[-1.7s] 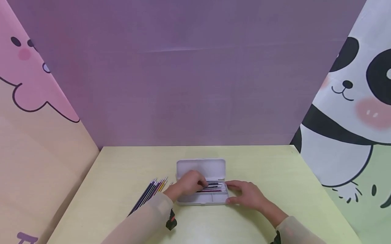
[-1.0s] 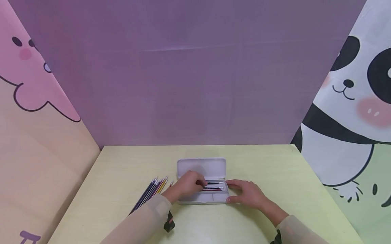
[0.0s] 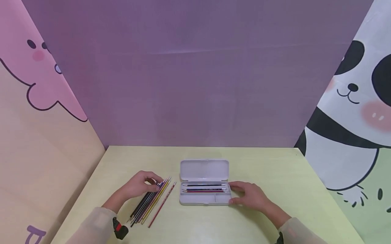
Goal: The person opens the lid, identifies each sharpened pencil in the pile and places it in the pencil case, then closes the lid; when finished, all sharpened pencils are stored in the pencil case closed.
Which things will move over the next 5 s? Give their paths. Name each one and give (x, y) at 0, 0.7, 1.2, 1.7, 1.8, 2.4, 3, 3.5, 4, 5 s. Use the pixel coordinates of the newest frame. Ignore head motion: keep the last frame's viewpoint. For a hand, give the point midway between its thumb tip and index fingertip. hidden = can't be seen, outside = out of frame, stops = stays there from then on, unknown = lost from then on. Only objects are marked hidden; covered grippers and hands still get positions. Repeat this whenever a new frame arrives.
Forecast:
dark green pencil: hidden hidden hidden (143, 198) (143, 198) (144, 195) (142, 191) (169, 176) (196, 180) (208, 188)
left hand: (170, 183) (157, 189) (159, 191) (157, 190) (157, 189) (158, 189) (159, 182) (184, 171) (209, 177) (218, 185)

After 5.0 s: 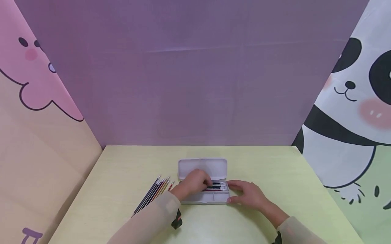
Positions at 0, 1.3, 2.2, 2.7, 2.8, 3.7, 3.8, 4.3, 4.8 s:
dark blue striped pencil: hidden hidden (146, 196) (144, 195) (143, 194) (141, 190) (141, 189) (160, 177) (194, 180)
left hand: (216, 184) (169, 177) (160, 189) (158, 188) (159, 188) (154, 184) (154, 182) (172, 173) (203, 177)

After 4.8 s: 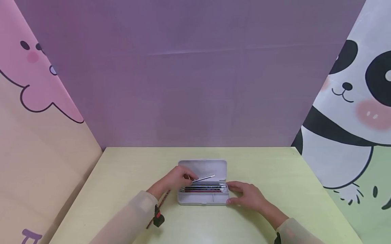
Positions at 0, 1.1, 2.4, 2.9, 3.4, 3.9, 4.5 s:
dark blue striped pencil: (194, 181) (206, 187) hidden hidden hidden hidden hidden
black pencil: hidden hidden hidden (144, 203) (144, 201) (144, 199) (141, 195)
left hand: (202, 178) (214, 186) (156, 192) (158, 194) (158, 194) (156, 194) (154, 188)

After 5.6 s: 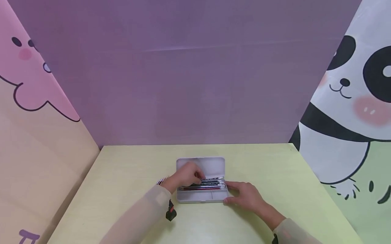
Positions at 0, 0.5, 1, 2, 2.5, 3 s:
left hand: (209, 178) (211, 182) (208, 181) (182, 169) (185, 171) (185, 165)
right hand: (231, 189) (230, 188) (230, 188) (232, 175) (233, 168) (234, 166)

